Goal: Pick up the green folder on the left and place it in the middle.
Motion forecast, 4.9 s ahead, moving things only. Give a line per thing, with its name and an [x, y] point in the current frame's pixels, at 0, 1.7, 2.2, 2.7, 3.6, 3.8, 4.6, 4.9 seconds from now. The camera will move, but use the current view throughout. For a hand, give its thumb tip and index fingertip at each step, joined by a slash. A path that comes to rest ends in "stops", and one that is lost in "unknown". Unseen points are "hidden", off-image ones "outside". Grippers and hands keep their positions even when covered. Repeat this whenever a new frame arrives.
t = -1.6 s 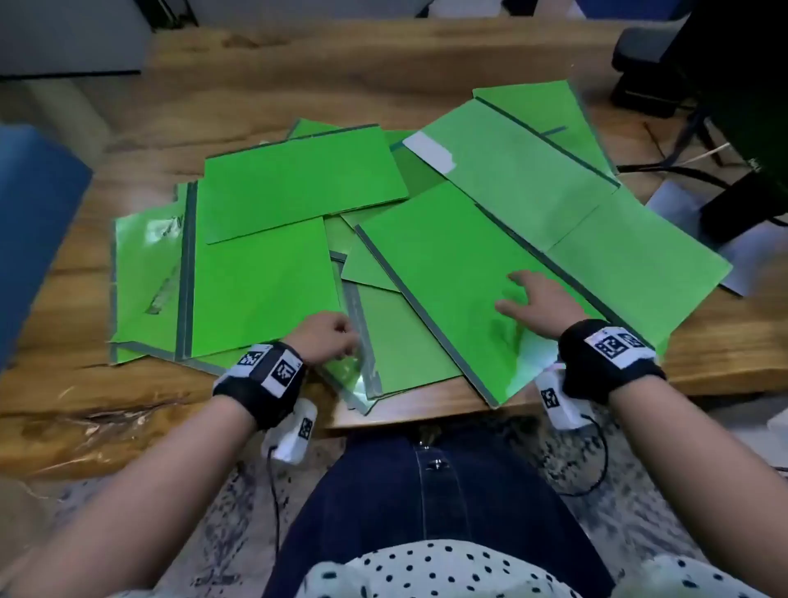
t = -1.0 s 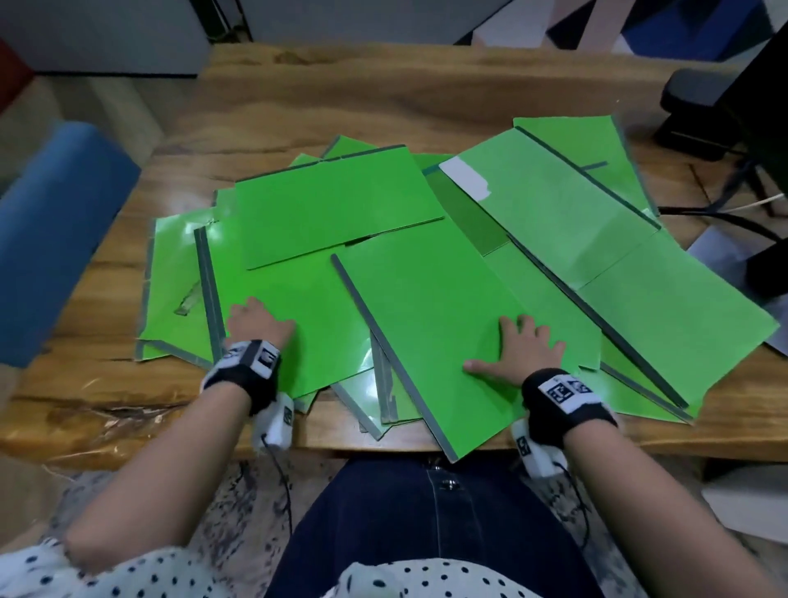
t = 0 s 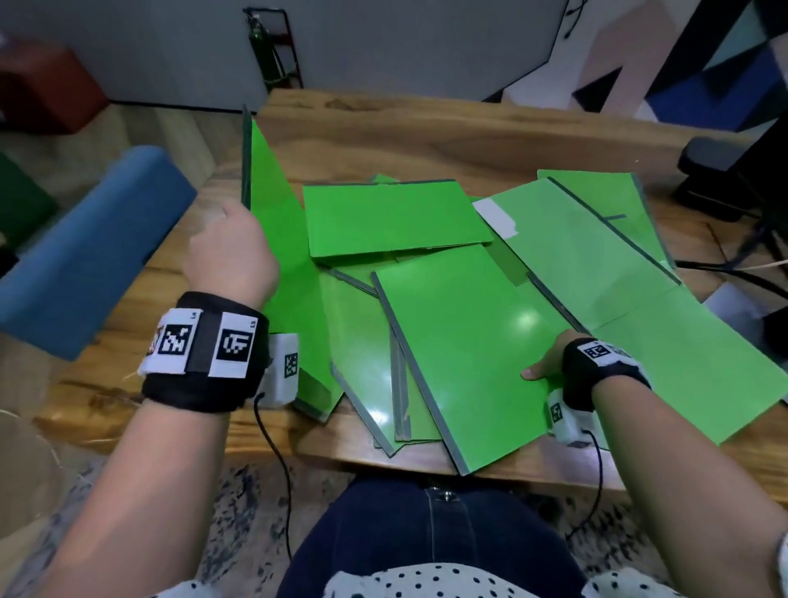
bright green folder with grey spine: [286, 265] [484, 340] [444, 343] [444, 340] [445, 344] [447, 342] [445, 340] [436, 339]
pale green folder with white label: [576, 247] [576, 247] [576, 247] [592, 242] [601, 188] [582, 190] [579, 335] [542, 335]
pale green folder with grey spine: [696, 358] [696, 358] [696, 358] [696, 358] [696, 358] [696, 358] [696, 358] [696, 334]
left hand: [244, 251]/[227, 222] [443, 320]/[407, 309] [397, 332]/[366, 329] [396, 331]/[364, 326] [399, 334]/[370, 327] stops
right hand: [521, 380]/[565, 361] [570, 374]/[589, 384] [578, 335]/[591, 303] [590, 318]/[598, 304] [698, 141]/[748, 125] [616, 244]/[646, 232] [613, 345]/[666, 331] [576, 346]/[633, 337]

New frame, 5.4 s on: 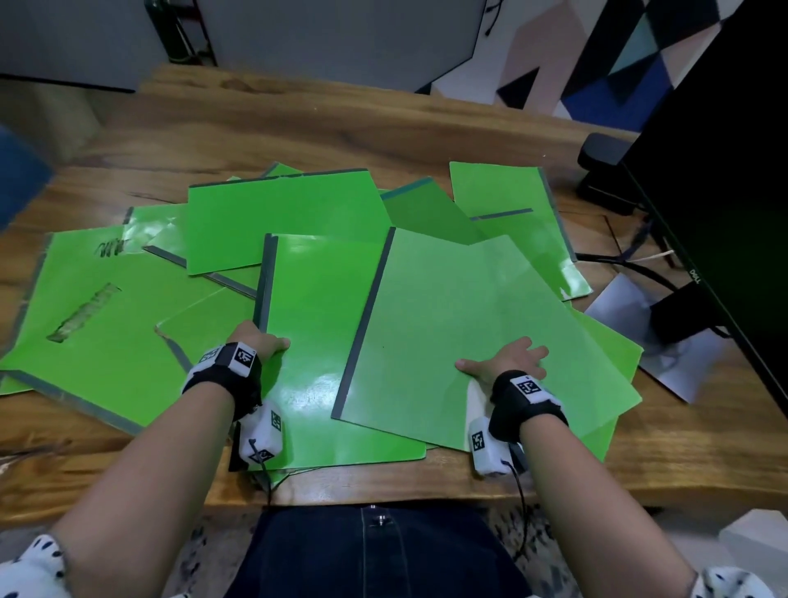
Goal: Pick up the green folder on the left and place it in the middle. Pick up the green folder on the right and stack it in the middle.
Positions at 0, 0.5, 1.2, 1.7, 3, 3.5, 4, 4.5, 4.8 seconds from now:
bright green folder with grey spine: [318, 345] [338, 349] [341, 346] [308, 358] hidden hidden hidden hidden hidden
pale green folder with white label: [425, 339] [488, 327] [513, 292] [414, 291] [439, 302] [451, 288] [453, 281] [458, 279] [459, 271]
pale green folder with grey spine: [560, 339] [553, 440] [549, 422] [410, 433] [389, 405] [409, 374] [397, 364] stops
bright green folder with worn spine: [287, 216] [287, 216] [287, 216] [287, 216] [287, 216] [287, 216] [282, 220] [272, 257] [290, 271]
left hand: [289, 345]/[256, 337] [289, 345]/[255, 338] [290, 344]/[258, 338] [302, 315]/[261, 335] [316, 277]/[301, 287] [310, 310]/[284, 288] [263, 282]/[245, 253] [275, 295]/[268, 297] [249, 285]/[197, 245]
right hand: [459, 363]/[526, 346] [534, 339]/[597, 301] [565, 298]/[591, 290] [460, 303]/[498, 286] [489, 274]/[529, 288] [496, 253]/[530, 269] [500, 250]/[531, 273] [510, 253]/[543, 275] [502, 238]/[534, 260]

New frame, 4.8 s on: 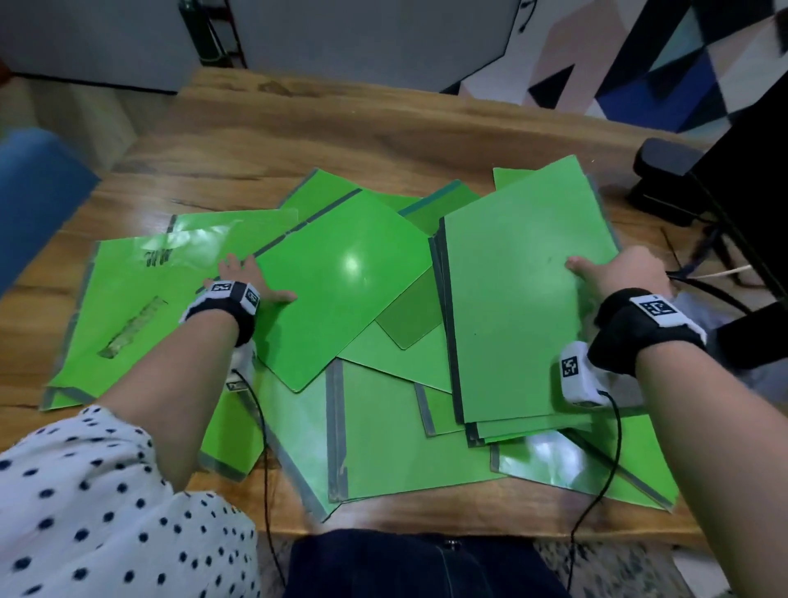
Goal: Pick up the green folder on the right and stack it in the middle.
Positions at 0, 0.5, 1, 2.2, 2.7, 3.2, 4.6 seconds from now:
pale green folder with white label: [527, 293] [530, 295] [532, 325] [516, 347] [494, 372] [507, 400] [484, 486]
pale green folder with grey spine: [517, 427] [515, 418] [493, 424] hidden hidden hidden hidden
bright green folder with worn spine: [335, 284] [348, 284] [395, 259] [365, 275] [343, 163] [363, 342] [477, 348]
left hand: [295, 298]/[242, 256] [290, 272]/[262, 256] [363, 248]/[317, 231] [328, 263]/[287, 249] [304, 143]/[253, 120] [313, 343]/[274, 328] [430, 351]/[395, 323]
right hand: [572, 257]/[607, 282] [581, 265]/[609, 291] [581, 306]/[603, 326] [567, 325]/[597, 325] [548, 348]/[571, 354] [545, 368]/[565, 371] [507, 363]/[549, 375]

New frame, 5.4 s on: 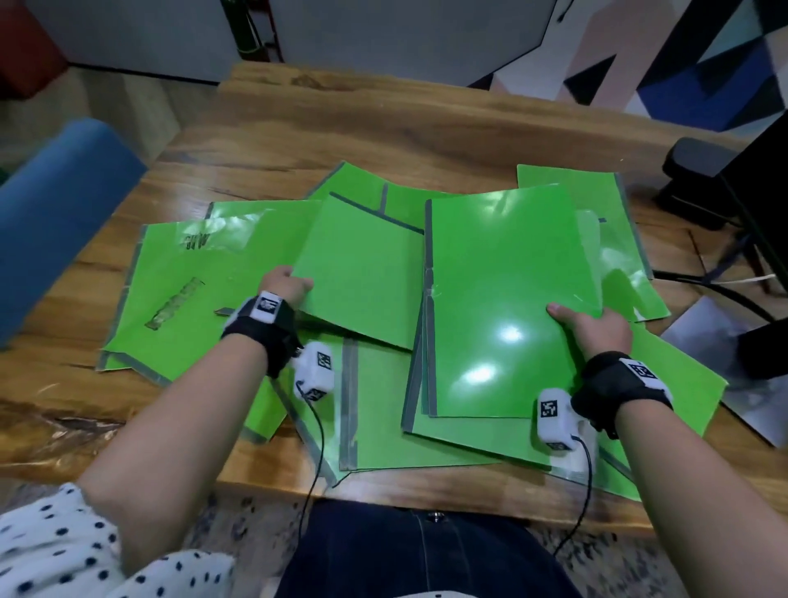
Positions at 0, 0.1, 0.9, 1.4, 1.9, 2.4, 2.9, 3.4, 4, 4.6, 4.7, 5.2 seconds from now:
pale green folder with white label: [492, 438] [490, 437] [503, 452] [494, 421] [473, 448] [505, 446] [507, 411] [532, 432] [535, 438] [468, 434] [457, 436] [499, 462]
bright green folder with worn spine: [507, 302] [508, 304] [503, 319] [511, 292] [485, 323] [491, 319] [515, 292] [544, 313] [543, 315] [490, 314] [477, 318] [508, 319]
light green folder with grey spine: [363, 271] [344, 256] [349, 277] [357, 296] [371, 322] [371, 322] [371, 322] [371, 322] [417, 230] [465, 168] [486, 145] [432, 254]
green folder with grey spine: [295, 311] [295, 311] [295, 311] [295, 311] [290, 274] [274, 233] [290, 140] [384, 333] [384, 339] [415, 158] [409, 196] [401, 367]
left hand: [312, 283]/[289, 271] [272, 284]/[256, 277] [295, 306]/[250, 277] [337, 371]/[280, 304] [299, 325]/[257, 328] [254, 271]/[229, 257] [229, 70]/[208, 46] [335, 279]/[316, 277] [362, 305]/[321, 298] [371, 126]/[374, 116] [377, 133]/[377, 116] [361, 339]/[325, 321]
right hand: [549, 305]/[603, 315] [547, 303]/[601, 312] [548, 308]/[599, 316] [555, 289]/[608, 300] [524, 320]/[570, 332] [537, 309]/[586, 317] [561, 277]/[598, 293] [582, 306]/[619, 330] [589, 310]/[632, 326] [527, 317]/[556, 337] [516, 322]/[547, 337] [509, 312]/[525, 342]

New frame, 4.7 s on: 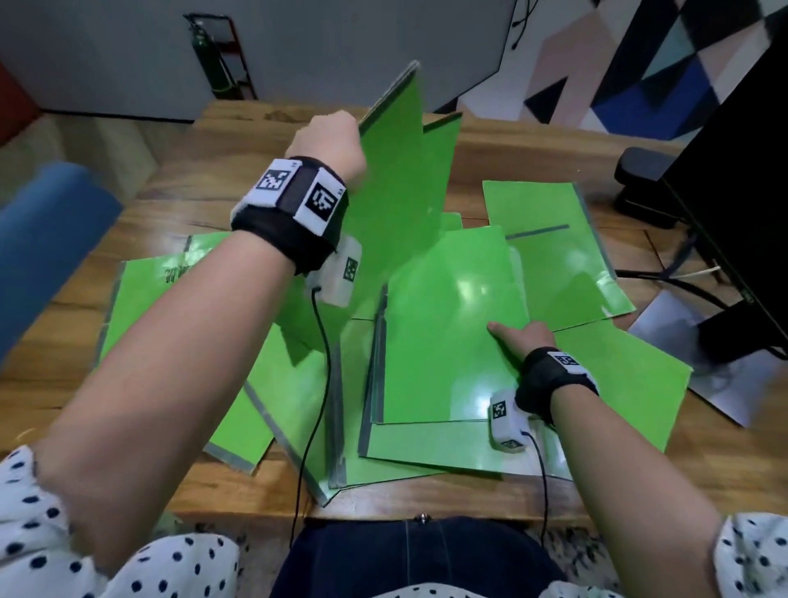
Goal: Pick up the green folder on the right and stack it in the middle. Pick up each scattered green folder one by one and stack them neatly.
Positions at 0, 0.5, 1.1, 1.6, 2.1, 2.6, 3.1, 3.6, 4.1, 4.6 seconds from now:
pale green folder with white label: [443, 444] [486, 466] [428, 475] [397, 432] [380, 392] [386, 431] [385, 431] [400, 465] [407, 469] [406, 471]
bright green folder with worn spine: [453, 327] [483, 325] [479, 290] [403, 197] [349, 139] [398, 197] [397, 201] [413, 261] [413, 266] [415, 268]
light green folder with grey spine: [437, 166] [404, 269] [407, 261] [312, 190] [241, 156] [298, 187] [301, 193] [333, 252] [335, 267] [339, 270]
green folder with grey spine: [376, 216] [383, 381] [412, 360] [349, 309] [310, 266] [350, 304] [346, 307] [373, 348] [366, 364] [363, 368]
green folder with small white tear: [560, 277] [560, 277] [560, 277] [560, 277] [491, 293] [487, 296] [495, 310] [587, 288] [496, 374] [498, 381]
green folder with HR label: hidden hidden hidden hidden hidden [577, 325] [577, 325] [577, 325] [577, 325] [558, 318]
left hand: [340, 162]/[340, 146] [342, 357]/[306, 342] [367, 337]/[325, 342] [305, 297]/[290, 321] [264, 269]/[257, 295] [302, 293]/[283, 321] [302, 293]/[287, 317] [328, 325]/[302, 349] [336, 351]/[304, 370] [336, 352]/[300, 370]
right hand: [489, 328]/[520, 340] [482, 318]/[502, 347] [449, 347]/[498, 348] [426, 291]/[434, 313] [449, 359]/[465, 330] [481, 340]/[537, 340] [504, 353]/[539, 358] [605, 309]/[639, 295] [565, 363]/[581, 352] [539, 358]/[571, 310]

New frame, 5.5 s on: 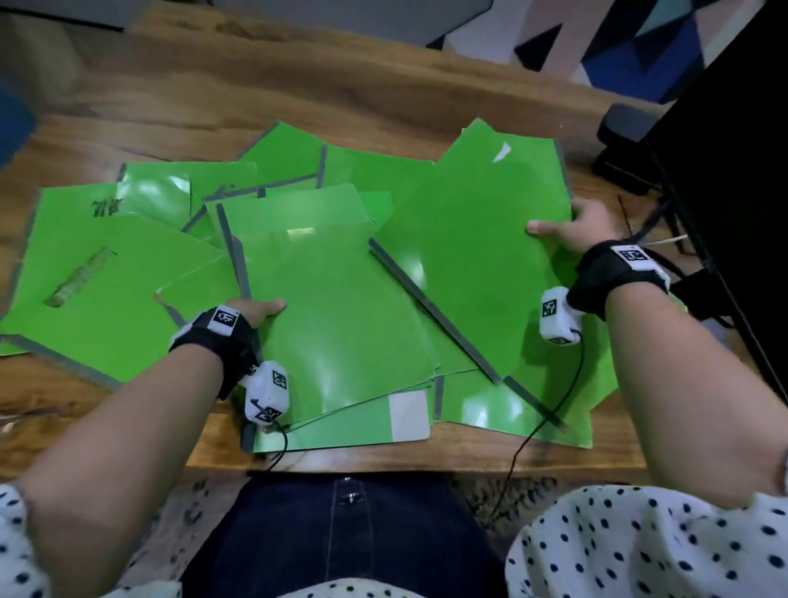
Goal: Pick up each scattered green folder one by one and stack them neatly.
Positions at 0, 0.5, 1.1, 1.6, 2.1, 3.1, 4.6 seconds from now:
light green folder with grey spine: [293, 211] [275, 211] [292, 210] stops
green folder with grey spine: [332, 321] [290, 322] [304, 327] [260, 268] hidden hidden hidden
green folder with small white tear: [474, 253] [406, 212] [422, 306] [352, 302] [336, 303] [338, 301] [340, 310]
green folder with HR label: [542, 364] [398, 334] [400, 400] [338, 396] hidden hidden hidden
green folder with scuffed cover: [430, 241] [430, 241] [430, 241] [430, 241] [430, 241] [477, 245] [497, 196]
left hand: [288, 304]/[248, 319] [288, 295]/[251, 317] [299, 315]/[244, 309] [304, 295]/[247, 303] [299, 297]/[259, 316] [294, 307]/[251, 314] [292, 308]/[249, 310]
right hand: [515, 217]/[560, 209] [460, 222]/[483, 210] [485, 307]/[502, 284] [424, 316]/[442, 295] [382, 334]/[413, 292] [521, 239]/[548, 216] [529, 203]/[571, 212]

